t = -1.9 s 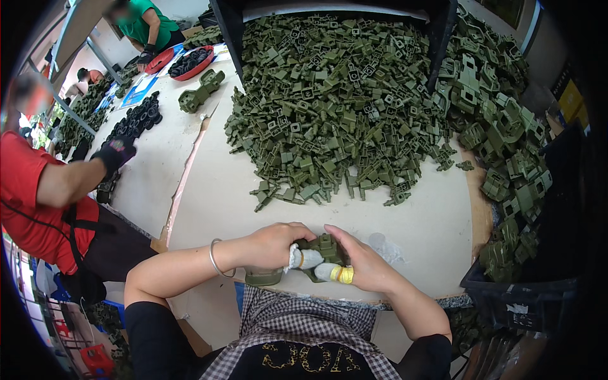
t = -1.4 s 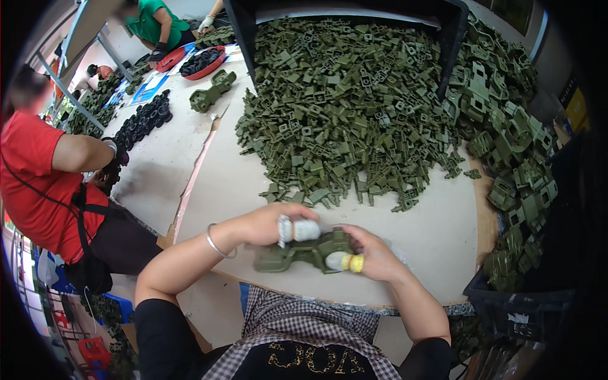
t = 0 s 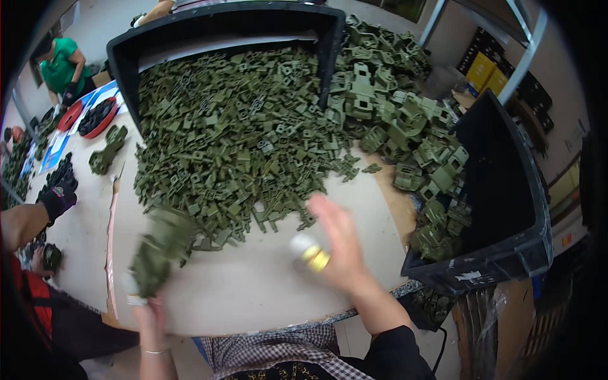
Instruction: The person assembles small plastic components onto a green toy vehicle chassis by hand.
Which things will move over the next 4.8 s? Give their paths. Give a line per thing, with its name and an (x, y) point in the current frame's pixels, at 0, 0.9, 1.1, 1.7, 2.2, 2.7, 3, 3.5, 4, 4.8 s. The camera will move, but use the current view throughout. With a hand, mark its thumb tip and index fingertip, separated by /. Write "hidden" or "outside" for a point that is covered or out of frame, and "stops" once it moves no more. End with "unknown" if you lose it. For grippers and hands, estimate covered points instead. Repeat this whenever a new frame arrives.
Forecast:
green toy vehicle body: (160, 252) (73, 272) stops
bunch of green toy vehicle bodies: (437, 231) (437, 231) (437, 231) (432, 218) (387, 207) (344, 179) (352, 164) stops
green toy vehicle chassis half: hidden hidden hidden hidden (263, 247) (263, 247) (270, 242) (323, 181) (286, 267) (270, 308)
green toy vehicle chassis half: hidden hidden hidden hidden (284, 252) (284, 252) (287, 248) (334, 185) (304, 270) (284, 306)
green toy vehicle chassis half: hidden hidden hidden hidden (467, 184) (467, 184) (447, 220) (397, 213) (373, 212) (373, 212)
green toy vehicle chassis half: hidden hidden hidden hidden (469, 189) (469, 189) (447, 228) (397, 221) (376, 219) (376, 219)
left hand: (132, 277)/(138, 264) (204, 259)/(208, 245) (310, 268)/(311, 234) (431, 235)/(445, 230) (342, 226)/(363, 218) (308, 213)/(311, 160) (275, 282)/(264, 226) (327, 203)/(313, 175) (271, 295)/(265, 248) (266, 312)/(245, 277)
right hand: (300, 250)/(309, 211) (326, 248)/(343, 218) (359, 262)/(372, 241) (356, 273)/(369, 255) (350, 276)/(358, 260) (393, 238)/(433, 225) (411, 209)/(441, 204) (380, 218)/(387, 201) (297, 265)/(310, 221) (273, 304)/(276, 270)

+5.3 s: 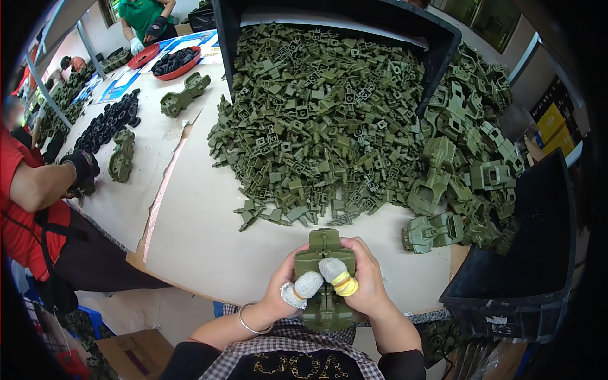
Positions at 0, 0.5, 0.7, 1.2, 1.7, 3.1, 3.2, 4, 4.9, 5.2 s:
green toy vehicle chassis half: (317, 280) (258, 287) (264, 300) (271, 294) (269, 301) (314, 333) (314, 334) (318, 313) (272, 237) (303, 245)
green toy vehicle chassis half: (333, 280) (400, 251) stops
small green plastic axle piece: hidden hidden (362, 215) (304, 273) (296, 288) hidden hidden hidden hidden hidden
small green plastic axle piece: hidden hidden hidden hidden hidden hidden hidden hidden (321, 272) (294, 288)
left hand: (316, 282)/(307, 243) (237, 250)/(277, 258) (250, 266)/(289, 278) (253, 268)/(291, 277) (264, 296)/(288, 281) (306, 341)/(317, 325) (307, 344)/(317, 327) (304, 326)/(308, 311) (236, 266)/(267, 260) (281, 292)/(274, 258)
right hand: (330, 272)/(343, 241) (360, 231)/(363, 211) (353, 234)/(351, 226) (334, 289)/(327, 279) (320, 299)/(315, 292) (330, 327)/(324, 312) (331, 328)/(323, 314) (322, 308)/(315, 298) (338, 286)/(338, 270) (303, 297)/(301, 282)

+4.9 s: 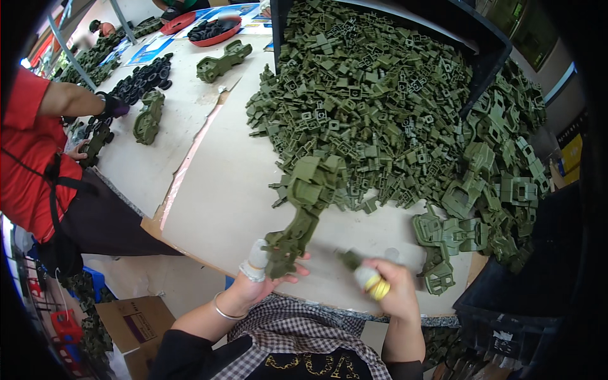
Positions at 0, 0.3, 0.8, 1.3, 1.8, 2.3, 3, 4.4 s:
green toy vehicle chassis half: (304, 217) (336, 229) (379, 285) (337, 248) (294, 235) (290, 237) (296, 245) (305, 231)
green toy vehicle chassis half: (433, 251) (433, 251) (433, 251) (433, 251) (426, 250) (390, 263) (322, 251) (322, 235)
small green plastic axle piece: (351, 259) (320, 273) hidden hidden hidden hidden hidden hidden
left hand: (264, 244)/(296, 240) (309, 277)/(306, 239) (339, 312)/(338, 270) (309, 256)/(324, 232) (252, 232)/(301, 219) (265, 226)/(295, 218) (287, 260)/(309, 224) (311, 239)/(314, 220)
right hand: (365, 276)/(368, 260) (328, 283)/(329, 268) (319, 299)/(310, 276) (331, 295)/(329, 282) (425, 284)/(444, 266) (391, 292)/(415, 267) (317, 293)/(355, 250) (317, 283)/(348, 236)

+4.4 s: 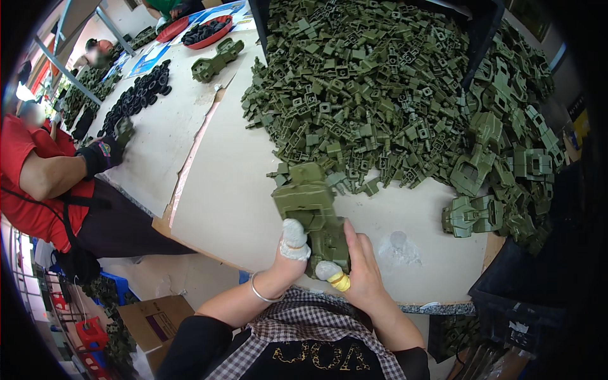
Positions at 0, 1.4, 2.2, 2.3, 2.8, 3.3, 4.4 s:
green toy vehicle chassis half: (306, 218) (312, 245) (326, 227) (327, 229) (328, 232) (330, 232) (332, 223)
green toy vehicle chassis half: (323, 222) (320, 253) (327, 240) (328, 242) (327, 242) (329, 243) (330, 237)
left hand: (312, 226)/(316, 207) (329, 244)/(337, 226) (291, 241)/(296, 213) (293, 242)/(293, 210) (294, 248)/(292, 211) (296, 247)/(298, 221) (291, 216)/(300, 204)
right hand: (321, 272)/(349, 221) (345, 259)/(348, 219) (309, 244)/(311, 204) (314, 241)/(309, 205) (316, 245)/(311, 211) (318, 248)/(312, 209) (357, 232)/(353, 174)

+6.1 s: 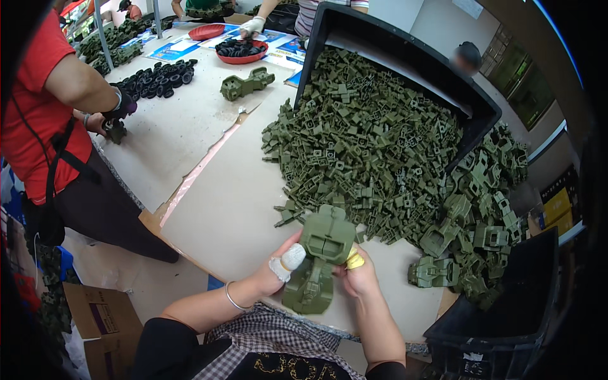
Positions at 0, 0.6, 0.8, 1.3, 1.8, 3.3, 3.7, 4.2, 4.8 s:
green toy vehicle chassis half: (313, 258) (308, 282) (305, 285) (307, 263) (312, 262) (143, 119) stops
green toy vehicle chassis half: (327, 262) (320, 290) (316, 293) (318, 268) (311, 273) (148, 122) stops
green toy vehicle chassis half: (433, 270) (433, 270) (433, 270) (433, 270) (433, 270) (432, 271) (316, 269) (337, 303) (271, 277)
green toy vehicle chassis half: (433, 278) (433, 278) (433, 278) (433, 278) (433, 278) (434, 279) (333, 273) (355, 308) (396, 288)
left hand: (304, 262)/(305, 233) (310, 265)/(318, 269) (309, 257)/(317, 264) (309, 254)/(314, 229) (294, 268)/(302, 242) (245, 188)/(256, 187) (318, 252)/(326, 248) (330, 317)/(335, 272) (266, 244)/(291, 255)
right hand: (343, 248)/(331, 239) (367, 246)/(347, 235) (348, 248)/(338, 244) (340, 243)/(359, 215) (337, 280)/(333, 253) (404, 281)/(434, 268) (310, 338)/(316, 309) (342, 305)/(364, 277) (378, 251)/(380, 230)

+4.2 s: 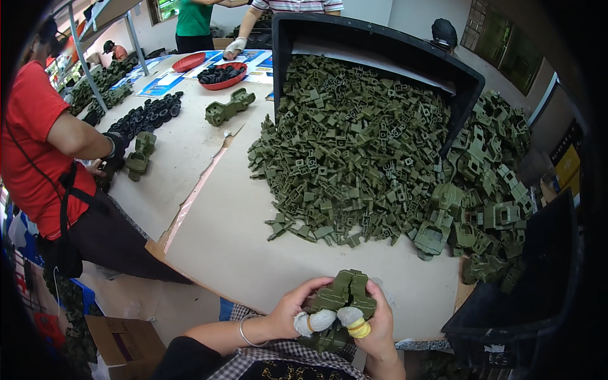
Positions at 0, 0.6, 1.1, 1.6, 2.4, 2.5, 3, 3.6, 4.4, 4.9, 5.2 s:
green toy vehicle chassis half: (334, 310) (270, 289) (275, 293) (288, 307) (309, 319) (342, 307) (325, 327) (332, 288) (269, 237) (309, 243) (348, 293)
green toy vehicle chassis half: (350, 313) (390, 288) stops
small green plastic axle piece: hidden (359, 238) (330, 274) (317, 298) hidden hidden hidden hidden hidden hidden hidden
left hand: (329, 324)/(330, 279) (261, 259)/(289, 266) (267, 267)/(296, 277) (297, 312)/(306, 273) (235, 269)/(258, 264) (322, 339)/(330, 327) (310, 340)/(311, 323) (308, 319)/(319, 288) (245, 259)/(274, 258) (285, 279)/(291, 260) (313, 329)/(312, 285)
right hand: (340, 312)/(361, 281) (377, 253)/(375, 230) (341, 289)/(340, 273) (320, 313)/(308, 299) (341, 322)/(337, 310) (344, 321)/(340, 312) (331, 321)/(329, 310) (350, 291)/(347, 284) (319, 289)/(311, 270) (310, 310)/(296, 297) (317, 312)/(320, 295)

